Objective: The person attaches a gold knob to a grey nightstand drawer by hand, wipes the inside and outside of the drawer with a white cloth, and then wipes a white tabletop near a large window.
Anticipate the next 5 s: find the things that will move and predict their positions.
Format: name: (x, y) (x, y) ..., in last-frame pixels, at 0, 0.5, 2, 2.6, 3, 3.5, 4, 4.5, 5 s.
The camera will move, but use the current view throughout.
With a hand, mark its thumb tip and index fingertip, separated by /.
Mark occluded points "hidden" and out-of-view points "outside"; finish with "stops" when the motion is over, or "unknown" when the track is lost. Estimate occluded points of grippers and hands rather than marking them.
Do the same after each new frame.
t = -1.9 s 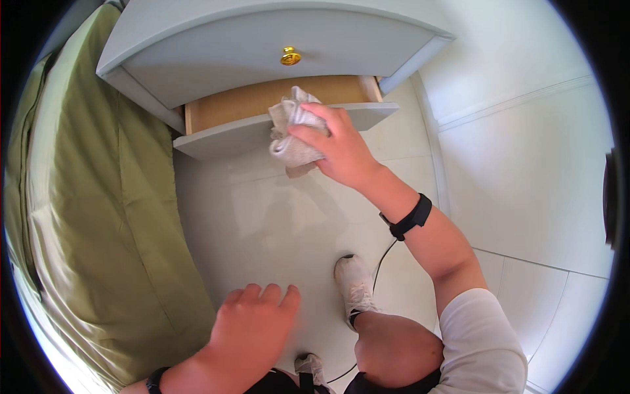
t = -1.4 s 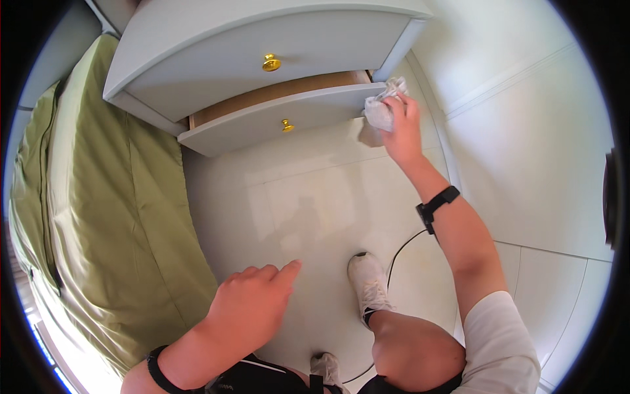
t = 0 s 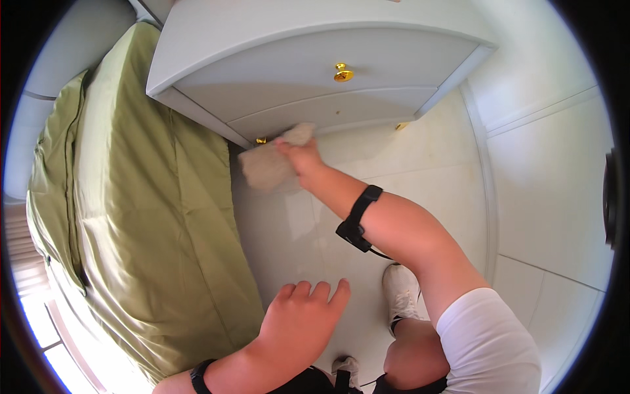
beige cleaning cloth: (272, 159) (382, 142) (303, 274) (301, 270) (300, 271) (300, 270) (300, 270) (304, 276) (305, 277)
gold knob: (261, 141) (304, 201) (379, 203) (335, 118) (335, 118) (339, 116) (335, 114) stops
left hand: (320, 311)/(339, 283) (317, 314)/(338, 281) (312, 331)/(325, 298) (314, 331)/(325, 296) (313, 333)/(325, 298) (315, 329)/(327, 297) (313, 330)/(324, 298) (317, 335)/(330, 303) (318, 336)/(332, 307)
right hand: (275, 137)/(297, 138) (391, 122)/(397, 121) (376, 211)/(375, 200) (334, 121)/(340, 110) (335, 122)/(341, 115) (341, 122)/(347, 115) (338, 117)/(342, 112) (334, 111)/(332, 110) (335, 114)/(339, 110)

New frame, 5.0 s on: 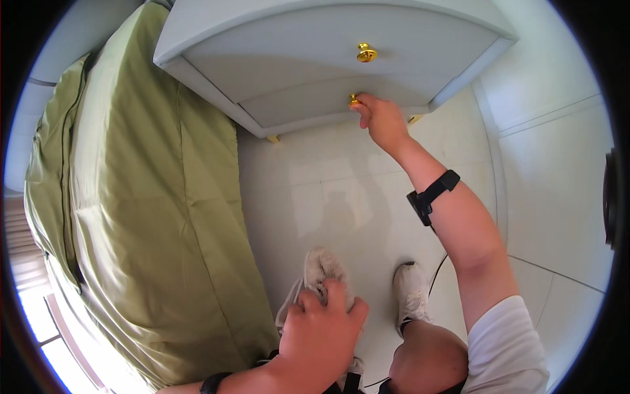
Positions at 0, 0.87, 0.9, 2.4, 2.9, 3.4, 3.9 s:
grey drawer with wooden interior: (345, 98) (345, 98) (345, 98) (345, 98) (350, 97) (355, 124) (350, 96)
gold knob: (353, 101) (357, 101) (357, 101) (354, 100) (355, 102) (363, 138) (355, 100)
right hand: (355, 106)/(359, 103) (369, 51)/(374, 52) (371, 52)/(376, 53) (355, 102)/(364, 92) (356, 107)/(356, 100) (360, 140)/(365, 138) (353, 103)/(358, 102)

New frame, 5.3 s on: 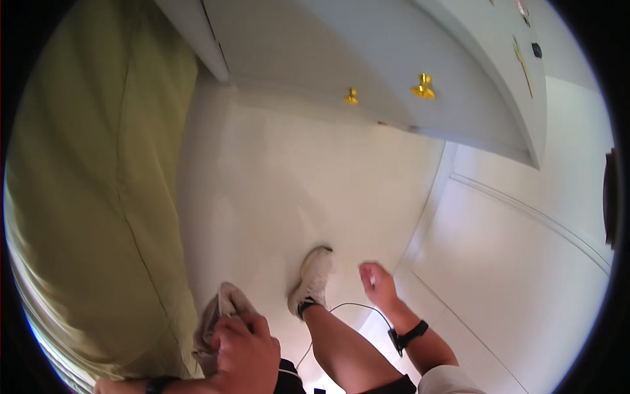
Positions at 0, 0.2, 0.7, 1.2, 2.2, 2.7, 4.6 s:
beige cleaning cloth: (220, 315) (213, 312) (214, 310) (216, 298) (220, 309) (222, 310) (242, 302)
grey drawer with wooden interior: (346, 91) (346, 91) (333, 98) (322, 154) stops
gold knob: (351, 97) (351, 97) (338, 108) (324, 172) stops
small flat gold wrench: (522, 65) (522, 65) (522, 65) (522, 65) (486, 79) (346, 121) (345, 115)
small black cap: (537, 49) (537, 49) (537, 49) (537, 49) (537, 49) (537, 49) (450, 154)
left hand: (248, 360)/(247, 342) (244, 355)/(241, 331) (233, 357)/(233, 334) (234, 349)/(235, 327) (222, 361)/(234, 333) (230, 356)/(236, 333) (270, 344)/(272, 329)
right hand: (356, 272)/(356, 266) (350, 207)/(354, 194) (331, 119)/(332, 108) (345, 239)/(343, 208) (484, 106)/(488, 80) (352, 125)/(347, 115) (455, 146)/(452, 125)

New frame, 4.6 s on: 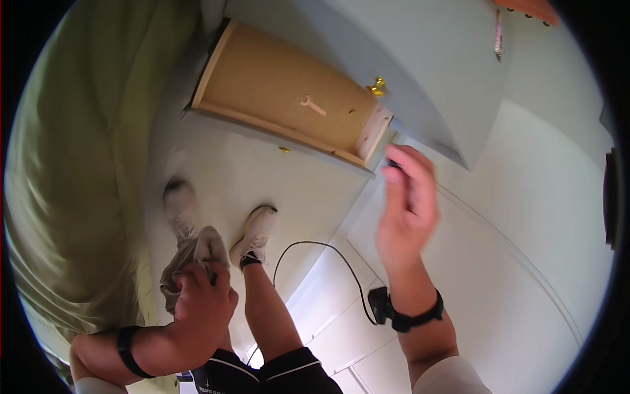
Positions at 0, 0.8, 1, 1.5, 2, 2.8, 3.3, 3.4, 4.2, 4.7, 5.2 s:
beige cleaning cloth: (194, 260) (194, 262) (191, 263) (189, 267) (182, 269) (195, 257) outside outside outside outside outside
grey drawer with wooden interior: (285, 134) (285, 134) (285, 134) (286, 125) (304, 92) (337, 83) hidden hidden hidden hidden hidden
gold knob: (285, 150) (285, 150) (285, 150) (288, 135) (298, 100) (335, 89) hidden hidden hidden hidden hidden
small black cap: (394, 164) (327, 131) (327, 131) (327, 131) hidden hidden hidden hidden hidden hidden hidden
left hand: (216, 301)/(218, 287) (214, 302)/(216, 288) (210, 302)/(212, 288) (211, 302)/(211, 281) (214, 301)/(214, 288) (219, 294)/(216, 283) outside outside outside outside outside
right hand: (399, 159)/(401, 142) (299, 160)/(297, 154) (278, 144)/(276, 141) (284, 139)/(275, 138) (306, 106)/(294, 116) (319, 196)/(332, 195) (386, 361)/(390, 351) (404, 353)/(408, 340) outside outside outside

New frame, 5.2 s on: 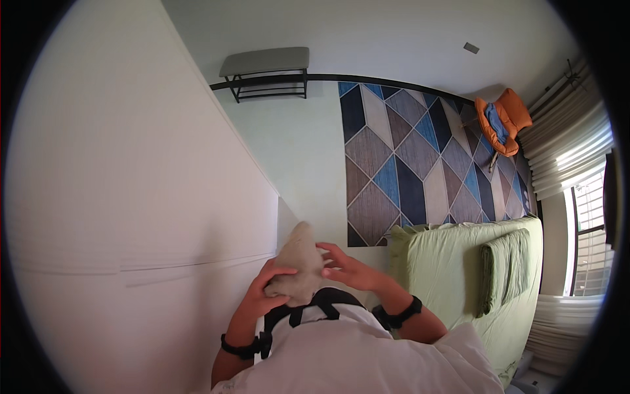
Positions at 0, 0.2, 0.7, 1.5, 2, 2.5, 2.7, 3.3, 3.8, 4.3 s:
beige cleaning cloth: (298, 264) (324, 212) (413, 112) (395, 89) (415, 67) (492, 108) (511, 128) (527, 132) (531, 134) (535, 129)
left hand: (287, 298)/(292, 269) (315, 245)/(299, 195) (414, 123)/(404, 114) (372, 80)/(366, 88) (407, 60)/(403, 65) (453, 84)/(453, 90) (467, 88)/(466, 93) (483, 64)/(483, 65) (493, 85)/(491, 85) (492, 103)/(490, 100)
right hand: (324, 268)/(320, 248) (336, 223)/(335, 192) (415, 133)/(431, 118) (413, 74)/(393, 79) (434, 63)/(419, 65) (506, 117)/(497, 113) (524, 136)/(516, 132) (537, 138)/(532, 138) (539, 139)/(535, 138) (543, 129)/(539, 131)

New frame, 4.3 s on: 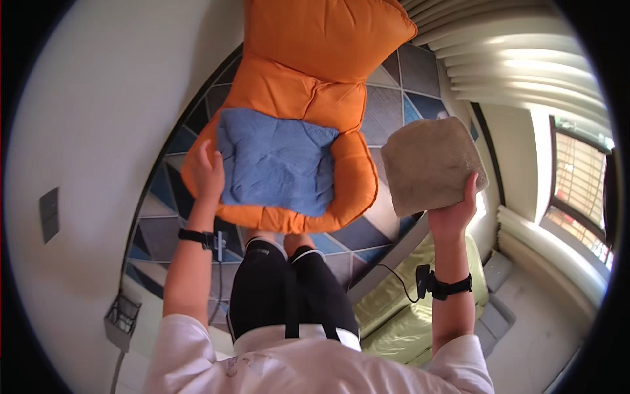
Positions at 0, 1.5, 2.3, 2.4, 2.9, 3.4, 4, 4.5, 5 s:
beige cleaning cloth: (432, 165) (419, 44) (360, 55) (356, 71) (339, 120) (293, 154) (217, 68) (284, 9) (376, 4)
left hand: (219, 157)/(210, 145) (225, 156)/(216, 144) (220, 160)/(212, 147) (220, 162)/(212, 150) (220, 143)/(211, 131) (263, 153)/(277, 144) (212, 59)/(213, 51) (290, 34)/(296, 16) (362, 26)/(373, 17)
right hand: (474, 179)/(452, 161) (422, 67)/(409, 54) (399, 19)/(381, 16) (404, 41)/(378, 35) (395, 106)/(369, 92) (360, 160)/(328, 141) (346, 195)/(367, 170) (340, 191)/(361, 170) (338, 189)/(359, 170)

